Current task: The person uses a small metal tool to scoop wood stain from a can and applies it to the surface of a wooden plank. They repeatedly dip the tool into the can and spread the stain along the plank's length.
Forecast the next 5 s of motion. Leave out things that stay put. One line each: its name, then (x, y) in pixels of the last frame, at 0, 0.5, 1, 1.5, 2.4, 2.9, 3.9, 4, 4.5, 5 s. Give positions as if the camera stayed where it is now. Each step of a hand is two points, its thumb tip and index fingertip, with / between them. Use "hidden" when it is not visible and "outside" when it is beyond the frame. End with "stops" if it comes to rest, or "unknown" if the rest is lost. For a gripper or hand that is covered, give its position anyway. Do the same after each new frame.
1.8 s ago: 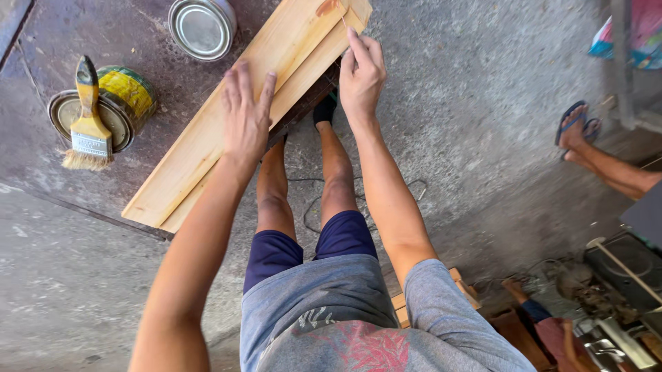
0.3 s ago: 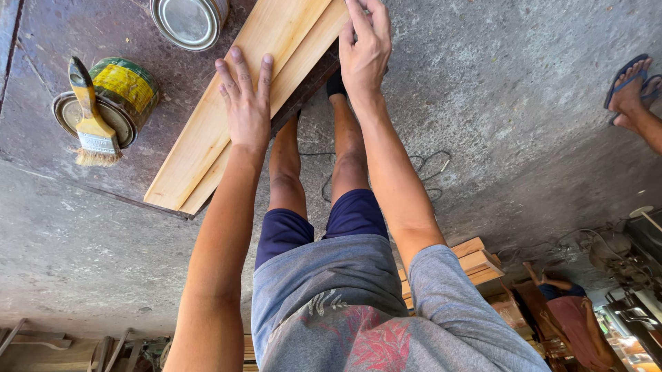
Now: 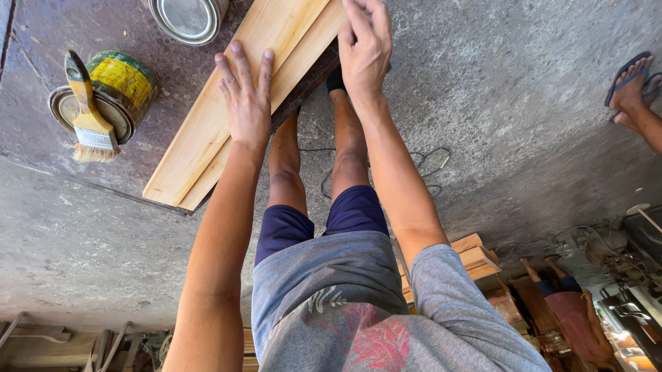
small metal putty knife: hidden hidden hidden hidden hidden (410, 19) (378, 2) (382, 1) hidden hidden
left hand: (248, 92)/(268, 51) (247, 95)/(268, 53) (248, 94)/(269, 53) (250, 93)/(270, 54) (254, 90)/(273, 55) (264, 89)/(282, 56) (255, 117)/(236, 94) (252, 115)/(242, 82) (241, 110)/(242, 63) (242, 109)/(242, 63)
right hand: (349, 23)/outside (353, 12)/outside (351, 15)/outside (361, 6)/(364, 21) outside/(377, 13) (412, 32)/(414, 18) (382, 21)/outside (382, 17)/outside (389, 19)/outside (382, 20)/(376, 0)

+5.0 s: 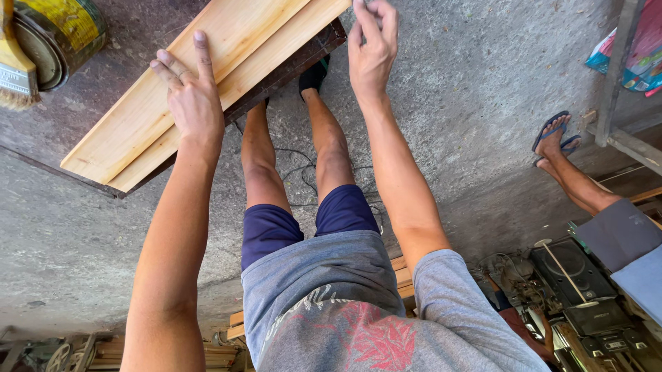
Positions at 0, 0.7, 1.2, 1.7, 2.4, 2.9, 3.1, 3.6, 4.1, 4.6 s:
small metal putty knife: hidden hidden hidden hidden (343, 13) (320, 11) (313, 16) (238, 95) (185, 79) (184, 68)
left hand: (187, 90)/(194, 36) (191, 92)/(196, 37) (191, 90)/(196, 38) (190, 92)/(196, 37) (194, 92)/(199, 41) (191, 92)/(196, 37) (192, 98)/(192, 46) (184, 160)/(133, 141) (172, 159)/(128, 140) (168, 156)/(122, 135)
right hand: (359, 23)/outside (363, 21)/outside (373, 27)/outside (365, 21)/outside (344, 30)/(347, 2) (337, 29)/(334, 3) (325, 42)/(320, 18) (259, 107)/(243, 92) (212, 93)/(185, 78) (209, 92)/(187, 76)

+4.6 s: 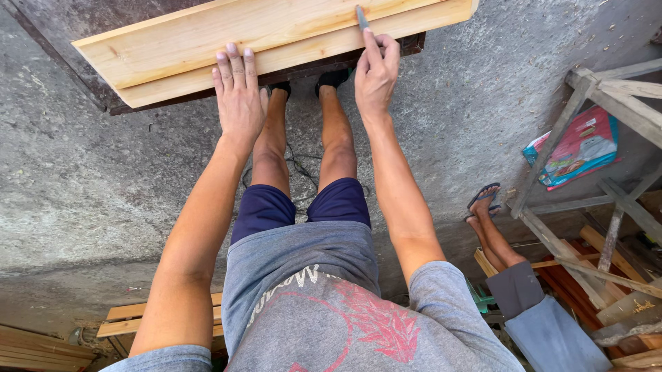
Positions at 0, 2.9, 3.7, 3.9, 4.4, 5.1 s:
small metal putty knife: (364, 25) hidden (364, 84) (370, 71) (388, 57) (397, 56)
left hand: (264, 91)/(244, 50) (224, 23)/outside unknown

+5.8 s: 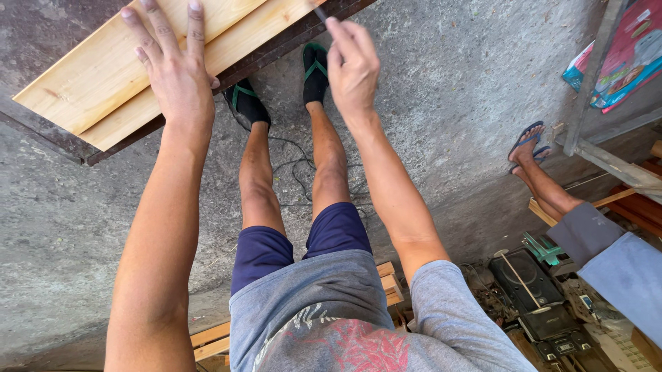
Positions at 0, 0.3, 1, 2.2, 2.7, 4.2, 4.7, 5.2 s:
small metal putty knife: (323, 17) (322, 19) hidden hidden (302, 54) (295, 31) (288, 28) (285, 37)
left hand: (198, 75)/(195, 14) (196, 73)/(194, 11) (198, 72)/(195, 11) (195, 72)/(191, 11) (193, 97)/(160, 42) (115, 81)/(122, 26) (107, 75)/(125, 25) (107, 73)/(126, 26)
right hand: (345, 35)/(341, 12) (347, 37)/(343, 13) (383, 13)/outside (381, 5)/outside (321, 72)/(313, 53) (296, 51)/(296, 32) (295, 53)/(289, 30) (294, 61)/(291, 40)

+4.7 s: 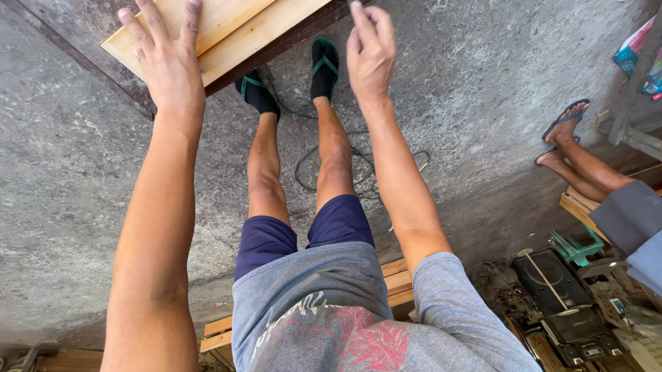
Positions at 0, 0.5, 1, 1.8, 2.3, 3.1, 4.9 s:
small metal putty knife: (352, 3) (347, 13) (346, 10) (337, 17) (331, 21) (304, 36) hidden
left hand: (172, 54)/(192, 3) (172, 52)/(192, 5) (176, 50)/(193, 10) (177, 52)/(193, 11) (181, 51)/(193, 18) (183, 58)/(185, 44) (190, 58)/(193, 54)
right hand: (355, 30)/(354, 4) (353, 39)/(354, 16) (355, 34)/(352, 9) (358, 24)/(356, 5) (327, 45)/(326, 22) (311, 63)/(304, 39) (304, 51)/(294, 32)

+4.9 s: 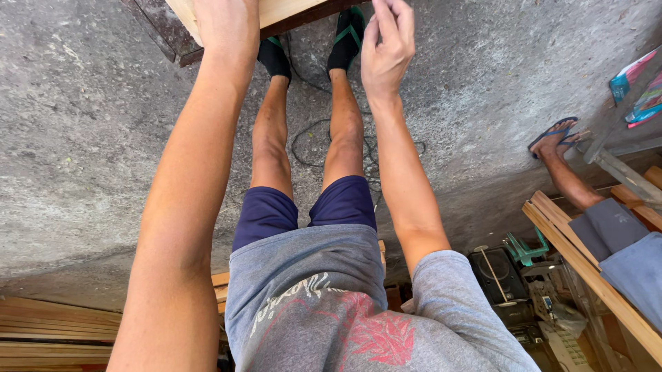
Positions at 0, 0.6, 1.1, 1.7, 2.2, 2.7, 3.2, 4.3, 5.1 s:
left hand: outside outside outside (268, 25)/outside (254, 33)/outside (253, 39)/outside (256, 28)/outside stops
right hand: (376, 19)/outside (361, 21)/outside (366, 19)/outside (420, 22)/outside outside (463, 9)/outside outside outside outside

